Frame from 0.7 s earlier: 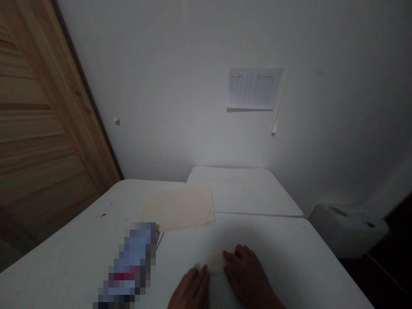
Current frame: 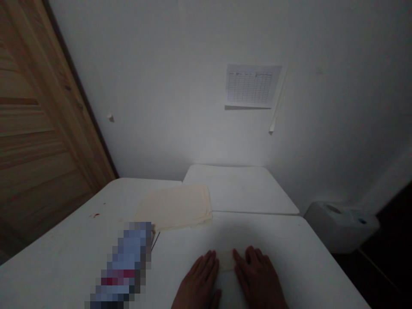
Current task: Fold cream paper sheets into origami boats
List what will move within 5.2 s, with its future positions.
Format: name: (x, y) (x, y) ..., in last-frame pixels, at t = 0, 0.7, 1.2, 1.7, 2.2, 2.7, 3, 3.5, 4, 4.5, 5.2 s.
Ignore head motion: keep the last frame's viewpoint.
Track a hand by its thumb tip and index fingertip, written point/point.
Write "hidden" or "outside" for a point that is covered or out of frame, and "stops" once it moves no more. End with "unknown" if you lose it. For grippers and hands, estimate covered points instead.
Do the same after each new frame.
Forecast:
cream paper origami boat: (226, 261) (232, 256) (226, 238) (222, 250) (221, 261) (223, 265) (223, 266) (221, 265) (220, 262) (224, 260) (223, 258)
left hand: (215, 287)/(222, 262) (215, 263)/(220, 251) (219, 239)/(223, 240) (218, 242)/(222, 239) (222, 249)/(225, 246) (222, 247)/(223, 254) (226, 251)/(224, 262) (222, 249)/(223, 258) (220, 244)/(222, 251) (219, 245)/(219, 250) (218, 244)/(217, 249)
right hand: (241, 267)/(233, 253) (248, 268)/(245, 250) (234, 239)/(233, 232) (233, 237)/(227, 235) (228, 245)/(225, 240) (227, 247)/(225, 249) (226, 249)/(224, 251) (231, 247)/(227, 248) (228, 249)/(225, 249) (227, 248)/(226, 238) (230, 244)/(228, 239)

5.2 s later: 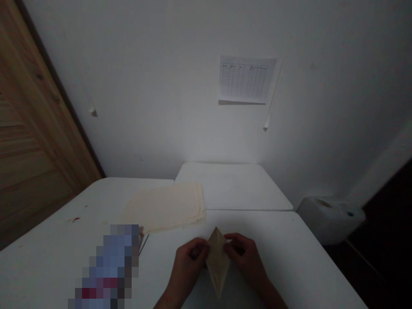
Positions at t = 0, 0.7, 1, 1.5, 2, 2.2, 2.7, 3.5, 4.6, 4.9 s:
cream paper origami boat: (217, 260) (219, 263) (217, 270) (216, 269) (215, 270) (216, 271) (210, 255) (208, 244) (215, 244) (215, 242)
left hand: (212, 245)/(211, 251) (211, 246)/(209, 235) (210, 245)/(210, 237) (204, 253)/(211, 239) (205, 252)/(211, 238) (209, 244)/(211, 242) (196, 240)/(198, 238) (192, 238)/(192, 235) (198, 240)/(196, 244) (199, 242)/(198, 248)
right hand: (224, 244)/(222, 240) (225, 249)/(223, 253) (224, 254)/(222, 259) (225, 254)/(222, 258) (225, 254)/(222, 258) (224, 254)/(222, 258) (223, 250)/(220, 246) (225, 254)/(221, 242) (234, 239)/(238, 252) (234, 239)/(238, 252)

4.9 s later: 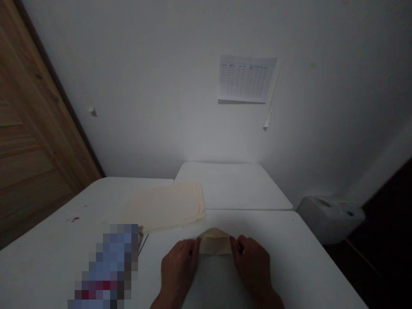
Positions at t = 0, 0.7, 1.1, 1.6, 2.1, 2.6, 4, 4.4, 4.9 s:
cream paper origami boat: (214, 242) (215, 245) (215, 246) (216, 246) (212, 253) (214, 260) (204, 240) (204, 248) (211, 240)
left hand: (198, 242)/(198, 248) (199, 243)/(197, 256) (201, 245)/(198, 261) (209, 244)/(210, 247) (213, 247)/(214, 248) (208, 242)/(209, 245) (200, 239)/(196, 243) (191, 233)/(188, 226) (192, 236)/(194, 235)
right hand: (234, 238)/(237, 252) (233, 240)/(236, 252) (232, 241)/(234, 254) (227, 242)/(232, 250) (223, 244)/(223, 257) (224, 244)/(226, 258) (216, 263)/(215, 270) (221, 262)/(218, 267) (230, 245)/(229, 249)

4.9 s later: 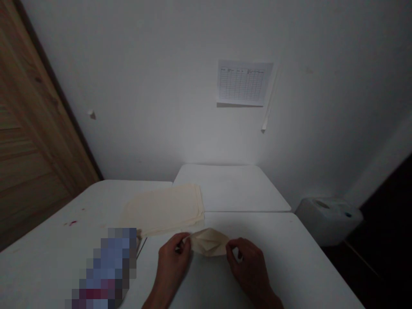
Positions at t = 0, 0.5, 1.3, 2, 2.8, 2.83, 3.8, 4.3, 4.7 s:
cream paper origami boat: (210, 243) (212, 244) (244, 230) (255, 224) (264, 223) stops
left hand: (191, 239)/(193, 238) (194, 240)/(197, 240) (200, 244)/(201, 238) (190, 239)/(192, 234) (185, 225)/(183, 218) (185, 225)/(183, 218) (191, 218)/(187, 219) (188, 217)/(186, 214) (187, 219)/(190, 219)
right hand: (229, 247)/(228, 252) (232, 242)/(230, 241) (263, 229)/(261, 227) (272, 228)/(271, 227) (229, 252)/(222, 253) stops

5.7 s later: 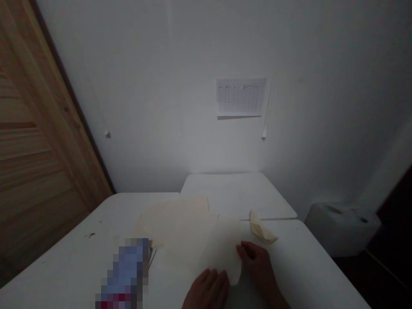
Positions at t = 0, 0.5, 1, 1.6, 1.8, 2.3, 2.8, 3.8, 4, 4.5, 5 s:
cream paper sheet: (203, 246) (235, 227) (258, 216) (260, 215) (259, 218) (257, 218) (255, 219) (246, 265) (242, 275) (236, 274) (226, 276)
cream paper sheet: (178, 228) (180, 232) (179, 224) (173, 220) stops
left hand: (222, 290)/(230, 283) (181, 261)/(191, 243) (187, 248)/(195, 239) (192, 241)/(199, 234) (194, 240)/(200, 234) (190, 229)/(193, 231) (187, 224)/(193, 218) (212, 245)/(210, 253) (209, 255)/(203, 270) (202, 255)/(198, 270) (206, 258)/(204, 275)
right hand: (238, 246)/(235, 249) (259, 237)/(260, 235) (275, 234)/(278, 234) (277, 233)/(279, 233) (276, 233)/(277, 233) (275, 233)/(276, 233) (274, 233)/(274, 233) (288, 268)/(285, 266) (283, 275)/(282, 274) (277, 274)/(276, 277) (256, 271)/(249, 261)

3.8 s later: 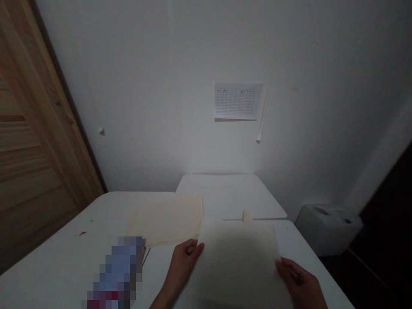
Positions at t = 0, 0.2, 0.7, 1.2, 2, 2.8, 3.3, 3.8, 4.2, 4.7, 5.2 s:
cream paper sheet: (238, 262) (234, 271) (229, 271) (219, 272) (214, 266) (218, 267) (222, 261) (223, 276) (224, 277) (216, 273) (212, 270)
left hand: (206, 244)/(204, 251) (203, 253)/(196, 268) (195, 253)/(191, 268) (199, 256)/(197, 273) (200, 256)/(196, 276) (192, 250)/(191, 261) (181, 247)/(181, 257) unknown
right hand: (277, 264)/(275, 263) (272, 271)/(271, 271) (267, 270)/(266, 274) (247, 268)/(241, 259) (232, 274)/(228, 261) (247, 259)/(246, 258) (265, 257)/(262, 266) (260, 271)/(259, 271) (260, 275)/(261, 259) (242, 265)/(238, 256) (224, 290)/(220, 271)

